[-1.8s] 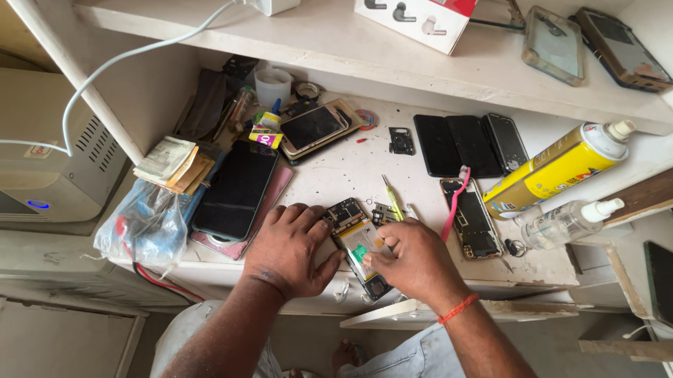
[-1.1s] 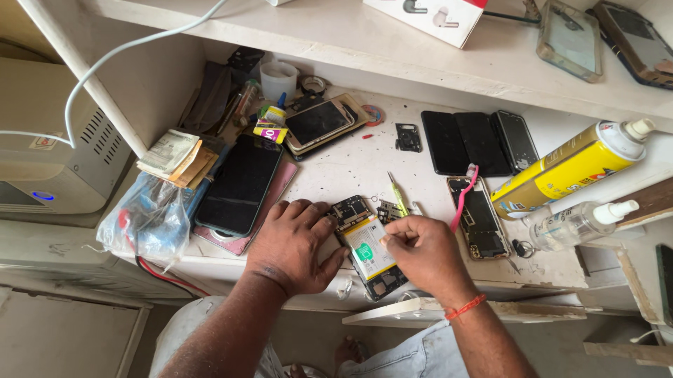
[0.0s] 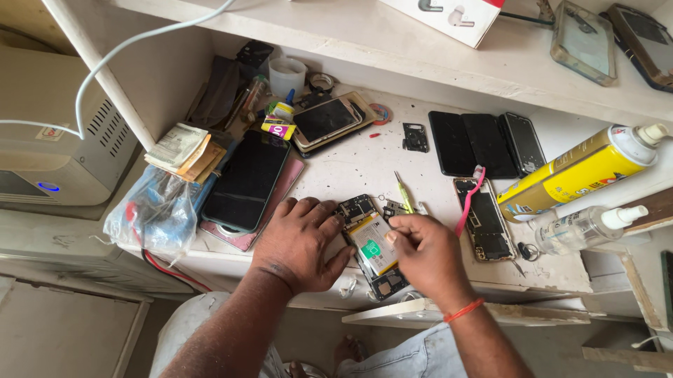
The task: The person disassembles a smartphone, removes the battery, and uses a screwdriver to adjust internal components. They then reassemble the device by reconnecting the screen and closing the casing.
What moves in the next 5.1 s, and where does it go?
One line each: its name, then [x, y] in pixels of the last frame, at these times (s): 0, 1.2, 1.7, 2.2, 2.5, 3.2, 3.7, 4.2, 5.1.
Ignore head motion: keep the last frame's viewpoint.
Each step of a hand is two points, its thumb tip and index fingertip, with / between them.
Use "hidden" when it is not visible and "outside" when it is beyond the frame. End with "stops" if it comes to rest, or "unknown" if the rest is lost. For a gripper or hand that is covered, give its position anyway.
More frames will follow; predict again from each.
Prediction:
black motherboard cover plate: [395, 209] [395, 209] [395, 209] [395, 209] [395, 209] [395, 209] [395, 209] [398, 204] [419, 169]
left hand: [347, 251]/[336, 222] [343, 248]/[331, 220] [344, 246]/[333, 218] [345, 245]/[333, 218] [343, 245]/[333, 217] [345, 245]/[334, 216] [346, 241]/[334, 205] [348, 240]/[332, 201] [351, 238]/[329, 200]
right hand: [391, 236]/[392, 224] [384, 262]/[381, 245] [386, 234]/[372, 214] [389, 219]/[376, 222] [379, 219]/[375, 223] [377, 248]/[374, 234] [427, 215]/[429, 201] [409, 222]/[411, 200] [426, 182]/[432, 177]

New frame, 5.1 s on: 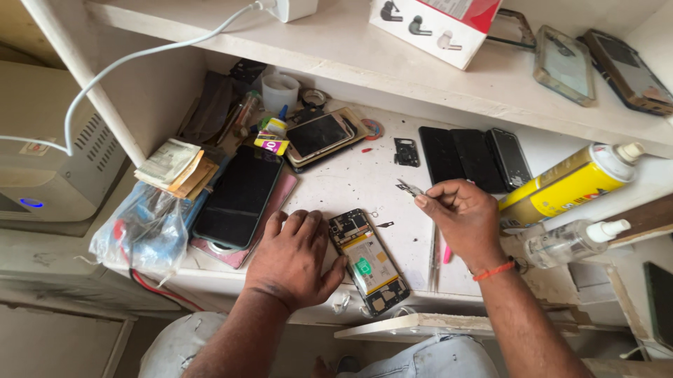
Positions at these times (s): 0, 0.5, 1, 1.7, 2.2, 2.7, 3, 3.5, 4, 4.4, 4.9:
black motherboard cover plate: [410, 190] [348, 223] [348, 225] [344, 229] [344, 229] [348, 229] [346, 229] [339, 231] [349, 228] stops
left hand: [342, 260]/[320, 221] [321, 250]/[310, 214] [333, 254]/[318, 222] [337, 254]/[322, 217] [336, 250]/[321, 218] [333, 251]/[315, 219] [334, 252]/[316, 223] [341, 255]/[319, 229] [347, 302]/[339, 260] [351, 299]/[335, 263] [360, 287]/[334, 235]
right hand: [417, 200]/[423, 195] [367, 229]/[365, 225] [376, 238]/[369, 231] [358, 232]/[346, 219] [359, 230]/[344, 221] [351, 237]/[339, 218] [350, 238]/[338, 221] [354, 234]/[342, 227] [358, 238]/[344, 222] [358, 240]/[340, 230] [358, 239]/[344, 225]

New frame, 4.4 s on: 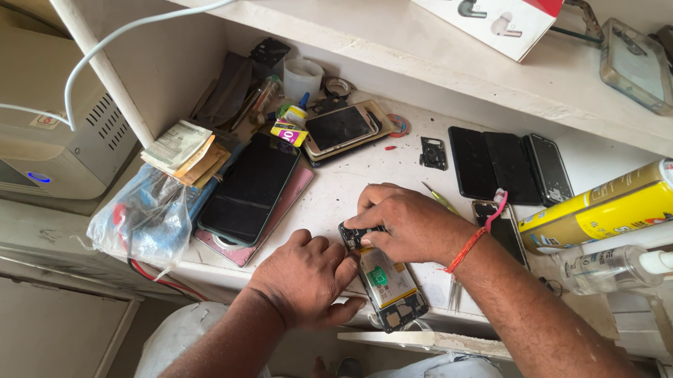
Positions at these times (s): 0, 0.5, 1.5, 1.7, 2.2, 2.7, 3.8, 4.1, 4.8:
left hand: [356, 306]/[342, 266] [366, 295]/[343, 236] [370, 289]/[348, 237] [372, 289]/[349, 237] [375, 289]/[349, 238] [373, 291]/[348, 240] [369, 295]/[339, 257] stops
right hand: [369, 243]/[350, 231] [369, 243]/[355, 226] [386, 216]/[384, 217] [382, 217]/[387, 214] [370, 216]/[375, 212] [363, 229]/[378, 213] [382, 199]/[383, 198] [380, 198]/[381, 201] [375, 227]/[376, 226]

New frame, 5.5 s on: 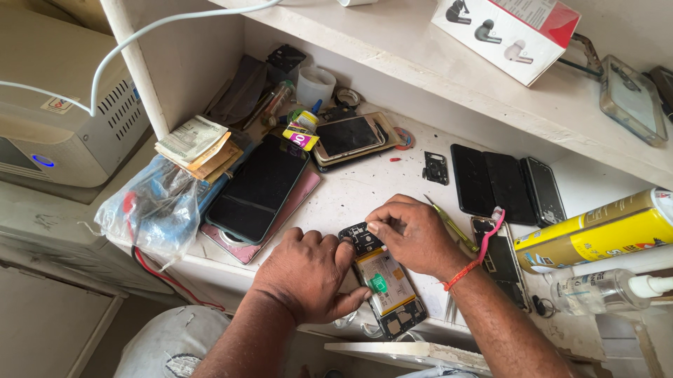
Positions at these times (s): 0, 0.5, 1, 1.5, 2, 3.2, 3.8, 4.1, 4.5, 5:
right hand: [371, 227]/[369, 226] [378, 216]/[378, 215] [376, 190]/[374, 186] [380, 195]/[384, 194] [377, 247]/[376, 243] [377, 253]/[373, 247] [377, 248]/[380, 241] [379, 239]/[380, 235] [378, 246]/[377, 241] [367, 231]/[370, 229]

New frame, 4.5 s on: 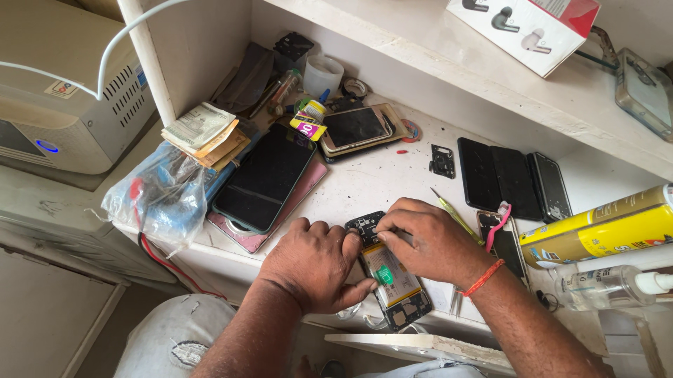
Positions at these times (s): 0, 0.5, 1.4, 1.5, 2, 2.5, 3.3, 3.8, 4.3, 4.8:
yellow-green screwdriver: [455, 215] [455, 215] [455, 215] [455, 215] [455, 215] [455, 215] [458, 213] [492, 180] [455, 200] [455, 208]
right hand: [385, 238]/[384, 233] [374, 223]/[377, 220] [398, 215]/[400, 215] [395, 216]/[396, 216] [390, 218]/[393, 214] [394, 225]/[392, 217] [458, 224]/[459, 215] [473, 202]/[482, 194] [425, 202]/[421, 194] [413, 214]/[453, 185]

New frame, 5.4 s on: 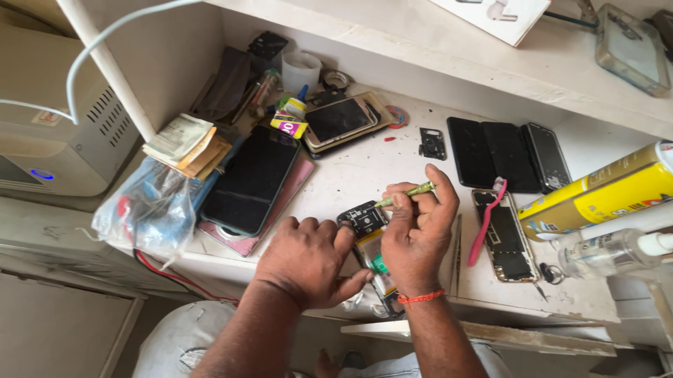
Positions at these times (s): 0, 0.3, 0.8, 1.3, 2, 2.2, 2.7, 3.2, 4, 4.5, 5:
yellow-green screwdriver: [404, 195] [400, 196] [400, 197] [399, 197] [374, 180] [384, 180] [383, 184] [385, 185] [382, 184] [379, 185] [418, 194]
right hand: [399, 199]/[431, 169] [398, 200]/[428, 170] [398, 202]/[429, 170] [398, 202]/[429, 171] [372, 185]/[379, 155] [370, 186]/[386, 165] [369, 191]/[374, 163] [372, 195]/[374, 165] [361, 191]/[370, 166] [373, 196]/[374, 172] [400, 199]/[397, 200]

